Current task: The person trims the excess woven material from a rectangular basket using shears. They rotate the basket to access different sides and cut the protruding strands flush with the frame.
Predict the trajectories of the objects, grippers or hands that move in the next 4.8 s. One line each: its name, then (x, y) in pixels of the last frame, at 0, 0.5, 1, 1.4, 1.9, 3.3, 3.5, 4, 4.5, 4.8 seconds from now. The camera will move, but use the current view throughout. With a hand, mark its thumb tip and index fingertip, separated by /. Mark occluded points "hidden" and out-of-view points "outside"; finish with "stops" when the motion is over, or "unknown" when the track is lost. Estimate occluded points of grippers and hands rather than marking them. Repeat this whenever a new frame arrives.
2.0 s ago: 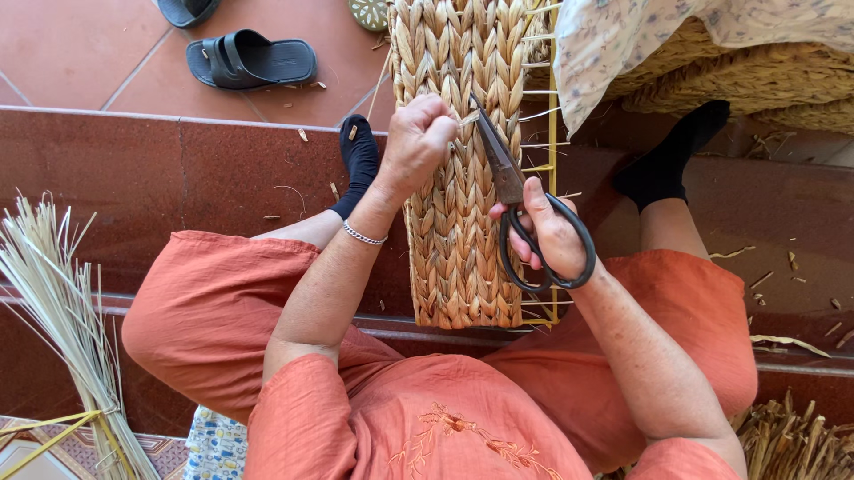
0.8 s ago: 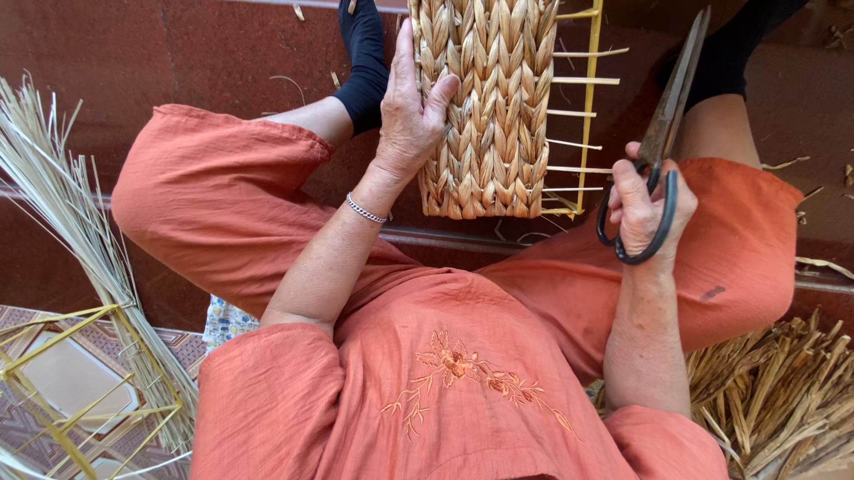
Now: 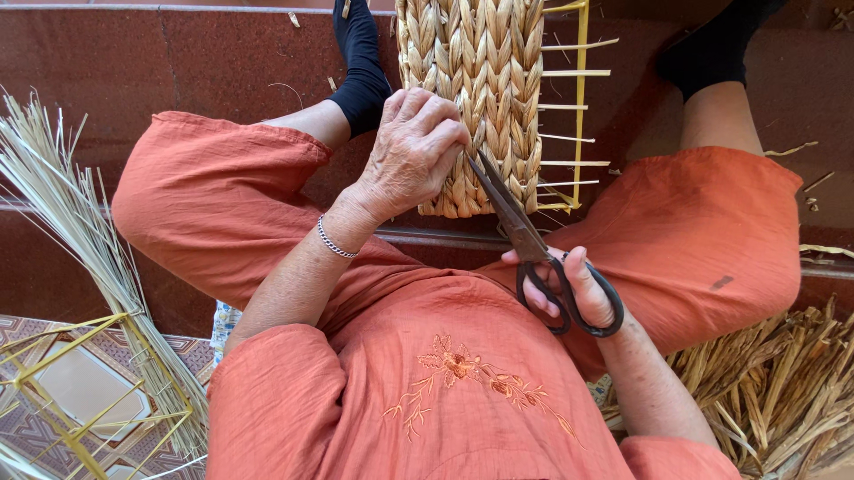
large black-handled metal shears: (531, 248) (517, 249) (571, 237) (636, 209) (626, 136) (532, 157) (501, 186) (489, 185) (494, 179) (489, 177)
rectangular woven basket with yellow frame: (480, 93) (480, 93) (480, 93) (476, 88) (403, 53) (402, 113) stops
left hand: (459, 145)/(461, 140) (454, 161)/(454, 157) (363, 125)/(352, 92) (466, 160)/(394, 90) (313, 121)/(294, 103) (387, 146)/(395, 139) (424, 189)/(426, 188) (411, 194)/(417, 194) (399, 205)/(404, 197) (403, 207)/(410, 199)
right hand: (587, 252)/(508, 256) (560, 242)/(494, 268) (619, 254)/(544, 248) (674, 234)/(601, 209) (617, 157)/(587, 147) (519, 200)/(529, 147) (510, 228)/(515, 167) (490, 224)/(508, 172) (494, 217)/(518, 174) (490, 217)/(510, 169)

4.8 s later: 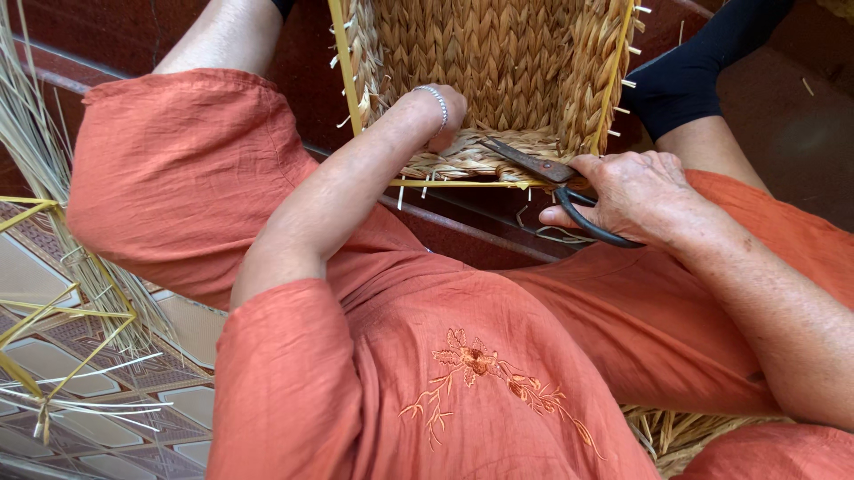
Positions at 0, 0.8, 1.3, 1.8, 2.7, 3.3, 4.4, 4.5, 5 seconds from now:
large black-handled metal shears: (555, 173) (514, 175) (634, 148) (683, 184) (622, 169) (638, 114) (596, 77) (594, 77) (599, 120)
left hand: (430, 147)/(439, 138) (448, 132)/(448, 136) (442, 89)/(454, 88) (564, 140)/(561, 135) (573, 132)/(575, 130) (560, 56)/(560, 49) (587, 1)/(583, 25) outside/(583, 20) (556, 53)/(563, 46)
right hand: (546, 222)/(575, 167) (506, 211)/(533, 181) (619, 190)/(635, 142) (666, 252)/(712, 180) (650, 195)/(668, 192) (613, 124)/(645, 147) (607, 48)/(579, 99) (598, 55)/(576, 104) (616, 93)/(580, 143)

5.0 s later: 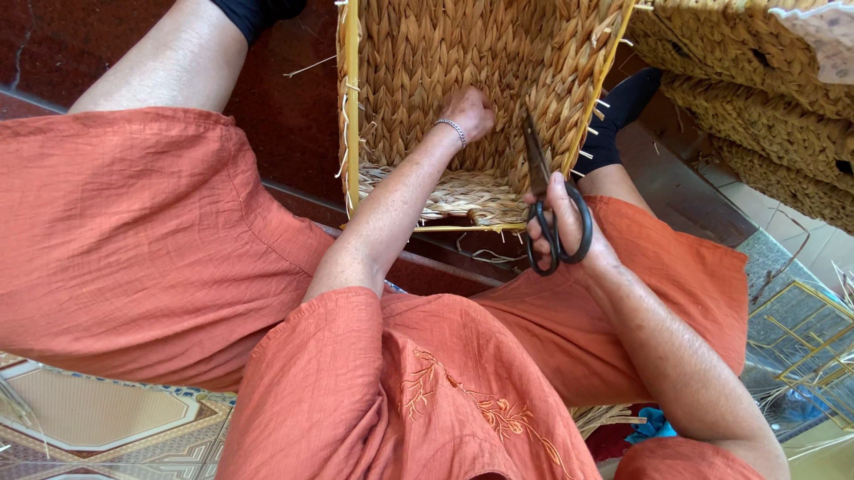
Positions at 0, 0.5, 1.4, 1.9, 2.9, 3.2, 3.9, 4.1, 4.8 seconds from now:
large black-handled metal shears: (542, 187) (525, 182) (535, 203) (545, 197) (587, 155) (583, 139) (593, 135) (601, 122) (558, 148)
left hand: (493, 116)/(497, 110) (490, 132)/(492, 129) (496, 132)/(497, 117) (494, 126)/(500, 110) (588, 30)/(577, 36) (591, 30)/(583, 34) (589, 26)/(581, 33) (590, 29)/(584, 36) (546, 30)/(541, 25)
right hand: (559, 172)/(524, 200) (541, 159)/(511, 196) (551, 192)/(526, 213) (563, 198)/(528, 212) (627, 173)/(561, 168) (623, 153)/(559, 150) (621, 144)/(573, 138) (623, 133)/(576, 137) (581, 154)/(538, 159)

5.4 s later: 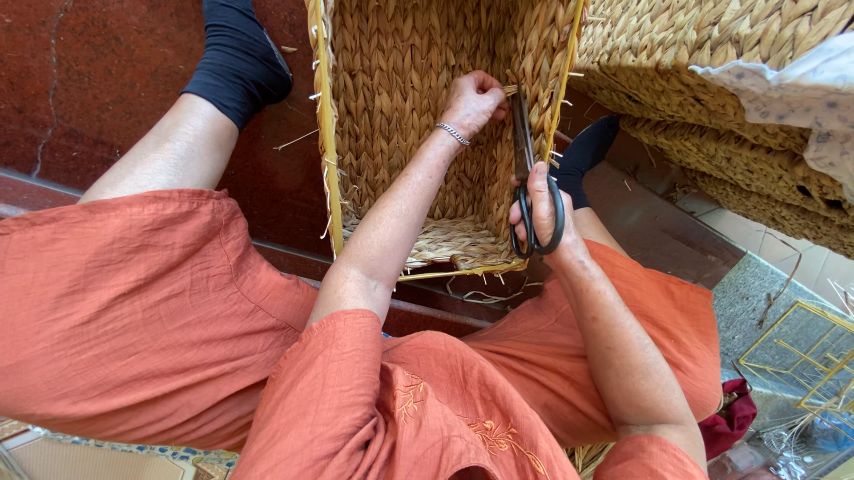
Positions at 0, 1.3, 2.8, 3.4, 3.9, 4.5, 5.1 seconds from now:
large black-handled metal shears: (524, 168) (537, 213) (520, 200) (537, 233) (520, 238) (517, 226) (513, 223)
left hand: (509, 87)/(508, 75) (497, 117)/(498, 120) (517, 129)/(507, 134) (492, 147)/(489, 147) (501, 169)/(492, 170) (500, 156)/(491, 161) (498, 157)/(492, 172)
right hand: (541, 165)/(512, 184) (555, 217)/(526, 224) (522, 198)/(505, 216) (561, 237)/(526, 243) (538, 227)/(509, 253) (536, 216)/(504, 243) (532, 214)/(502, 242)

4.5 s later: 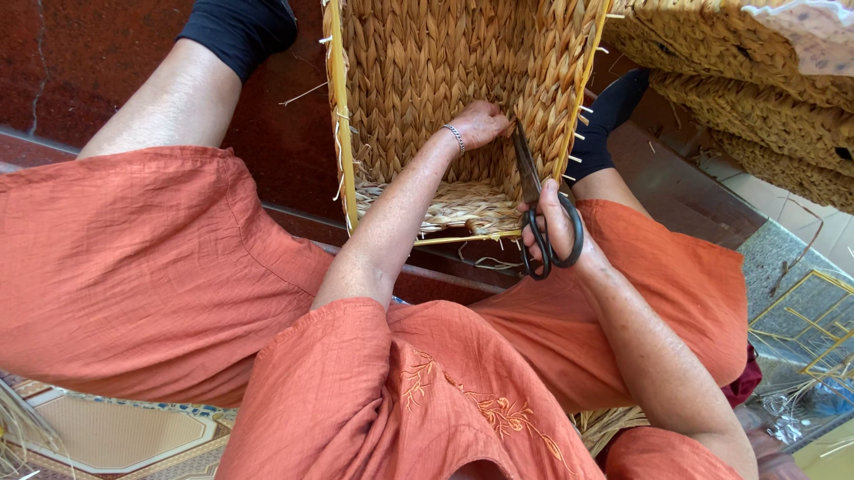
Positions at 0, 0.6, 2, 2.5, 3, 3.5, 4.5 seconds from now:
large black-handled metal shears: (532, 192) (529, 189) (518, 176) (518, 192) (538, 199) (568, 164) (580, 66)
left hand: (516, 117)/(506, 122) (515, 117)/(507, 133) (517, 125)/(512, 135) (502, 125)/(494, 127) (493, 107)/(491, 107) (513, 98)/(522, 99) outside
right hand: (553, 181)/(518, 210) (549, 178)/(516, 209) (531, 156)/(505, 187) (522, 182)/(505, 212) (557, 208)/(524, 212) (594, 187)/(546, 157) (603, 60)/(553, 83)

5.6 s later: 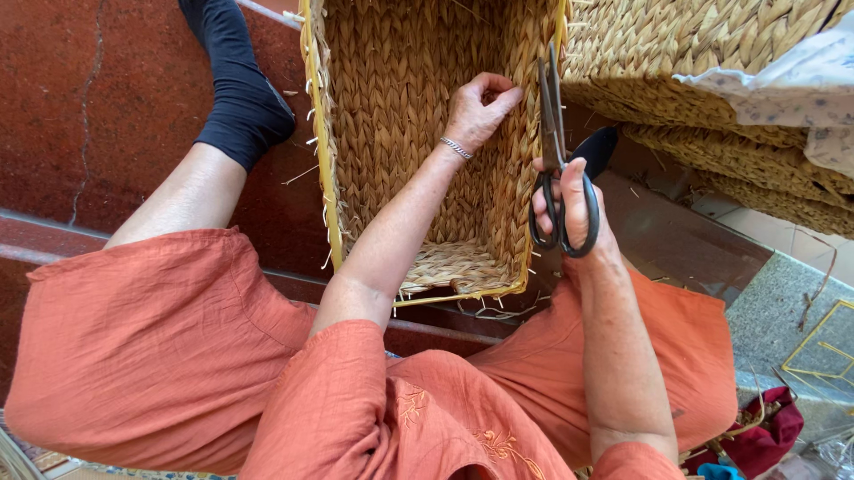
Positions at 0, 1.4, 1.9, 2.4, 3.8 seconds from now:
large black-handled metal shears: (554, 153) (530, 158) (544, 212) (540, 242) (613, 169)
rectangular woven basket with yellow frame: (430, 140) (430, 140) (430, 140) (430, 140) (469, 208)
left hand: (525, 84)/(518, 80) (489, 72)/(498, 86) (408, 142)/(392, 143) (315, 133)/(274, 121) (321, 193)/(302, 172)
right hand: (580, 161)/(534, 166) (543, 155)/(513, 170) (525, 226)/(526, 210) (528, 248)/(536, 233) (616, 155)/(632, 149)

